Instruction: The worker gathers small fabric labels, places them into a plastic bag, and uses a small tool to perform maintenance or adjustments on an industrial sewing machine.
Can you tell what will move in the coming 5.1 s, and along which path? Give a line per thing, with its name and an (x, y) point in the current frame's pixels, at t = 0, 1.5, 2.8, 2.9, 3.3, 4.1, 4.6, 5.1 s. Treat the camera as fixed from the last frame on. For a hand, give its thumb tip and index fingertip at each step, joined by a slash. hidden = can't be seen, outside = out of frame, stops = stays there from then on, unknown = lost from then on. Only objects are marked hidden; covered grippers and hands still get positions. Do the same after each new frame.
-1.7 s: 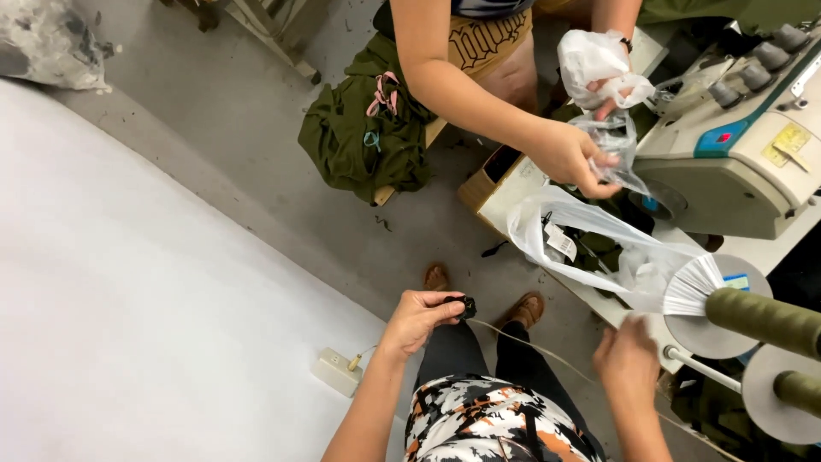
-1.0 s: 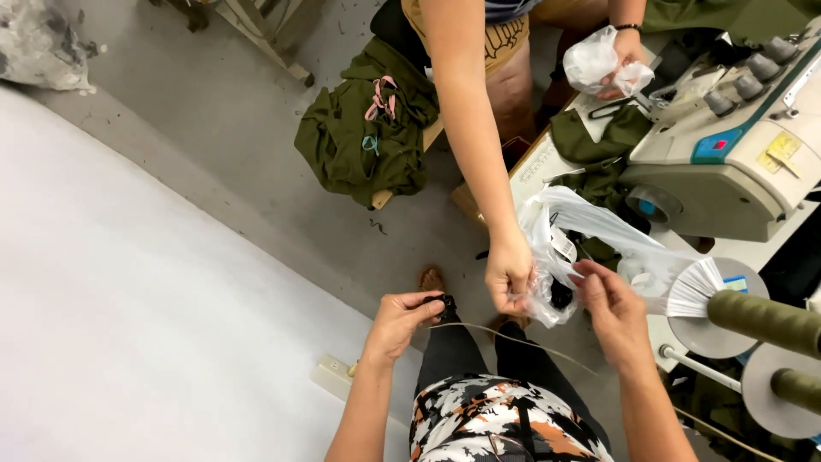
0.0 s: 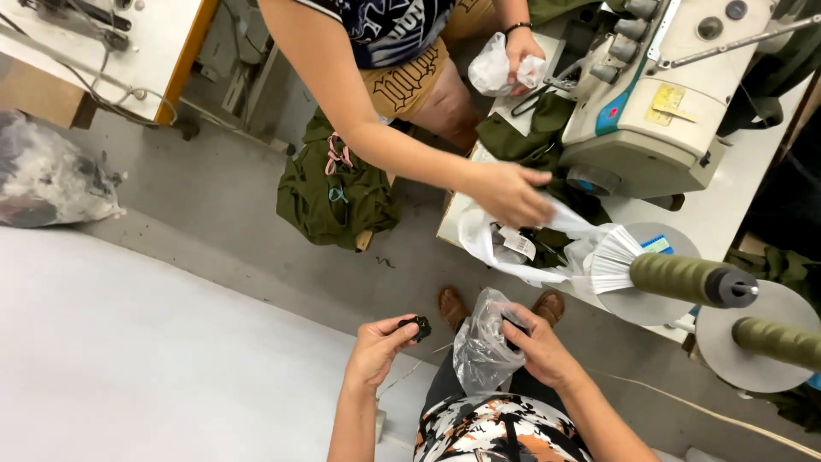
bunch of small black fabric labels: (416, 327) (583, 391) outside outside outside outside outside hidden
small clear plastic bag: (486, 344) (604, 421) outside outside outside outside outside outside
left hand: (415, 327)/(417, 319) (573, 398)/(589, 399) outside outside outside outside outside outside
right hand: (503, 326)/(491, 308) (584, 381)/(556, 361) outside outside outside outside outside outside

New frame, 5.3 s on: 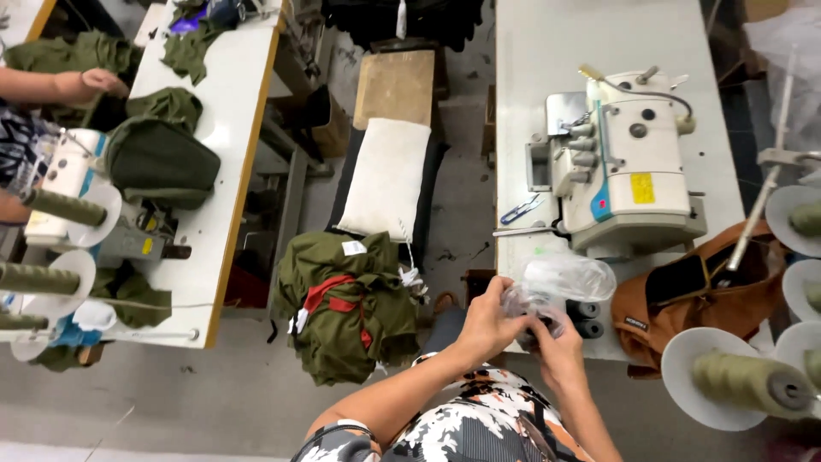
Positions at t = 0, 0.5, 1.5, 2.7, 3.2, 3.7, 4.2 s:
small clear plastic bag: (536, 304) (576, 279) (540, 204) (525, 187) (538, 200) (542, 205) (557, 176)
left hand: (533, 318)/(516, 294) (547, 273)/(567, 268) (539, 201)/(543, 196) (540, 170)/(536, 174) (552, 177)/(557, 182) (553, 173)/(558, 182) (553, 153)/(554, 164)
right hand: (529, 314)/(535, 309) (556, 294)/(558, 298) (533, 199)/(557, 211) (513, 210)/(524, 214) (526, 227)/(535, 230) (520, 229)/(518, 243) (430, 235)/(424, 234)

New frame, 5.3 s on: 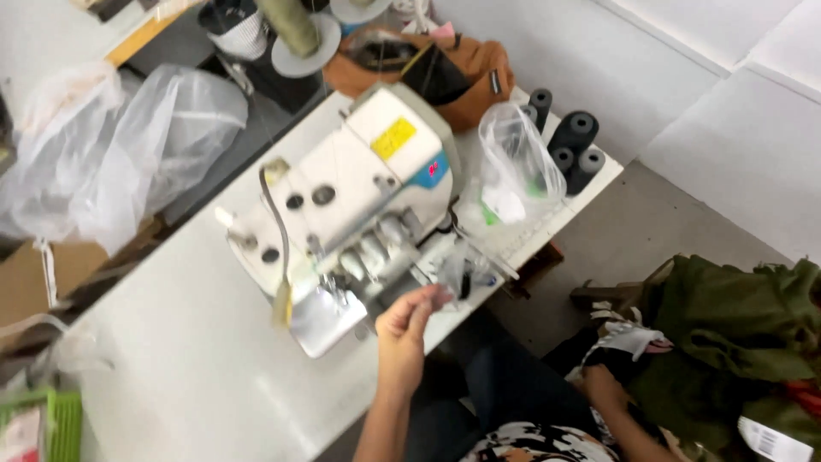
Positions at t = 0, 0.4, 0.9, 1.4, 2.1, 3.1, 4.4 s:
bunch of small black fabric labels: (464, 282) (474, 318) (496, 367) (475, 305) (462, 283) (516, 233) (514, 226)
small clear plastic bag: (464, 275) (473, 307) (499, 357) (483, 286) (470, 265) (522, 223) (512, 227)
clear plastic bag with white labels: (518, 163) (518, 163) (518, 163) (518, 163) (520, 206) (543, 213) (528, 233)
left hand: (428, 301)/(438, 291) (434, 309)/(434, 288) (463, 324)/(458, 325) (468, 280)/(459, 265) (444, 266)/(443, 259) (496, 200)/(496, 194) (485, 214)/(488, 216)
right hand: (575, 383)/(581, 387) (574, 338)/(572, 340) (512, 344)/(508, 315) (510, 228)/(509, 216) (509, 249)/(502, 236) (518, 261)/(501, 259) (536, 232)/(550, 210)

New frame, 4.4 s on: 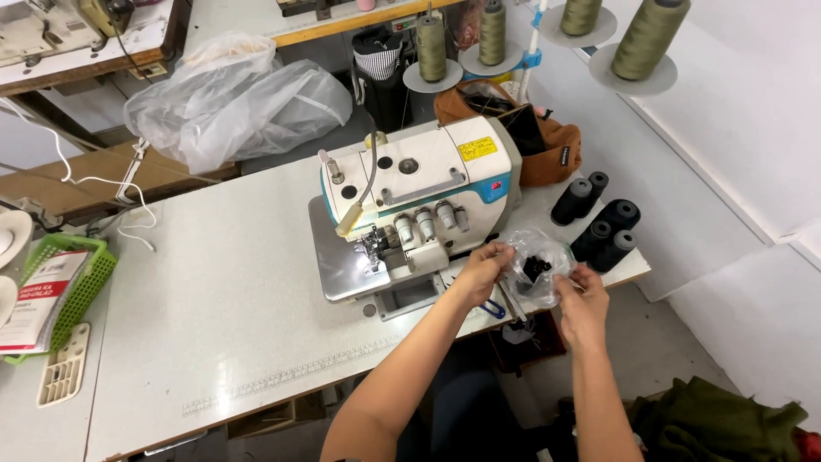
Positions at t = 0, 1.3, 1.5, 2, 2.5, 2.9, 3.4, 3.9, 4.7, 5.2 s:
bunch of small black fabric labels: (535, 267) (509, 265) (491, 272) (470, 284) (429, 323) (414, 328) (407, 339) (412, 341) (439, 378) (426, 381)
small clear plastic bag: (532, 267) (509, 259) (493, 262) (470, 273) (436, 311) (422, 315) (417, 326) (421, 327) (452, 370) (440, 374)
clear plastic bag with white labels: (546, 267) (543, 263) (530, 265) (523, 262) (518, 265) (511, 266) (485, 270) stops
metal tweezers: (512, 300) (512, 300) (512, 300) (512, 300) (512, 300) (512, 300) (512, 300) (492, 271) (490, 271) (485, 267)
left hand: (514, 248)/(516, 252) (483, 246)/(489, 246) (474, 251)/(478, 249) (444, 262)/(447, 263) (412, 295)/(416, 295) (397, 302)/(403, 299) (392, 312)/(398, 308) (396, 310)/(402, 306) (433, 337)/(452, 337) (422, 345)/(440, 345)
right hand: (552, 275)/(571, 265) (570, 265)/(572, 257) (553, 269)/(575, 246) (549, 273)/(545, 260) (490, 284)/(492, 273) (496, 275)/(505, 276) (488, 313)/(480, 308) (501, 286)/(507, 277) (499, 280)/(503, 273) (491, 275)/(491, 267)

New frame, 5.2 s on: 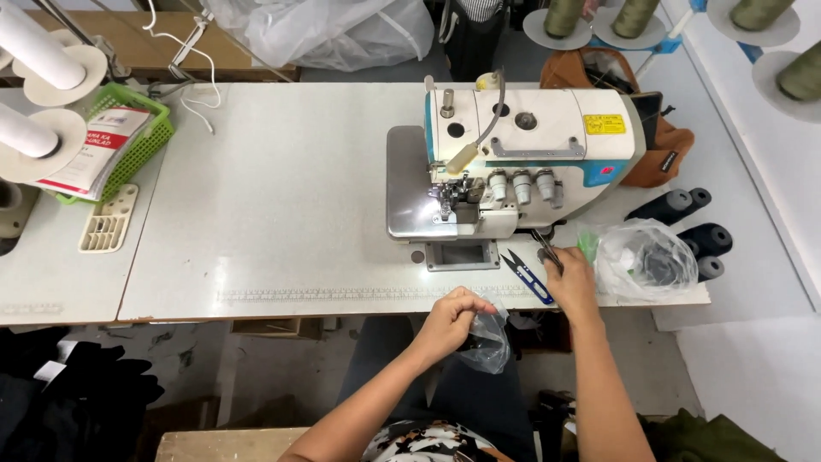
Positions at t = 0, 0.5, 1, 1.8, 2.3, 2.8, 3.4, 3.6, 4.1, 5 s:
small clear plastic bag: (484, 340) (483, 339) (495, 346) (484, 356) (496, 355) (492, 350) (481, 353) (481, 353) (478, 353) (518, 317)
metal tweezers: (548, 250) (530, 248) (527, 247) (592, 315) (505, 403) (574, 378) (606, 209) (608, 208) (607, 229) (598, 241)
blue thread snips: (529, 277) (529, 277) (521, 271) (513, 275) (551, 281) (571, 287) stops
left hand: (472, 307)/(492, 313) (468, 308)/(492, 314) (542, 315)/(538, 300) (514, 316)/(517, 307) (522, 316)/(520, 313) (522, 312)/(523, 295) (506, 311)/(505, 301) (507, 313)/(506, 303) (503, 313)/(502, 303) (520, 282)/(521, 269)
right hand: (547, 260)/(548, 251) (539, 255)/(545, 250) (539, 256)/(543, 251) (587, 305)/(581, 323) (494, 424)/(502, 415) (550, 373)/(546, 368) (579, 208)/(580, 208) (581, 208)/(584, 209) (585, 207)/(586, 213) (575, 238)/(579, 234)

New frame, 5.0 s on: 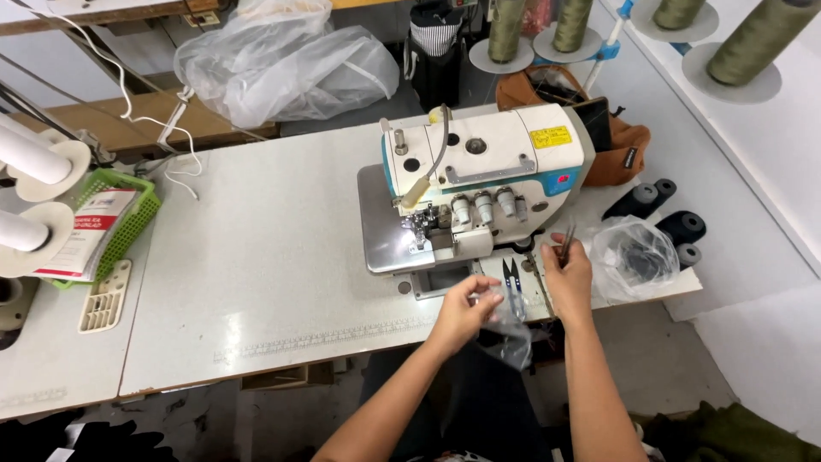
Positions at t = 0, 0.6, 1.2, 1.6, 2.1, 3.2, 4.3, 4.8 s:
bunch of small black fabric labels: hidden (513, 304) (541, 273) (533, 274) hidden hidden (532, 270) (530, 263)
small clear plastic bag: (505, 331) (524, 285) (543, 258) (539, 262) hidden hidden (538, 258) (539, 254)
metal tweezers: (566, 245) (557, 267) (573, 249) (574, 221) (571, 212) (577, 210) (607, 226) (557, 242)
left hand: (501, 296)/(501, 283) (512, 268)/(515, 251) (526, 244)/(532, 228) (522, 244)/(532, 229) (522, 240)/(528, 230) (530, 213)/(540, 228) (530, 240)/(541, 232) (517, 234)/(532, 224)
right hand: (548, 245)/(553, 240) (533, 273)/(539, 259) (558, 249)/(562, 242) (545, 215)/(558, 211) (535, 201)/(552, 204) (546, 196)/(551, 209) (605, 225)/(608, 205) (579, 239)/(569, 244)

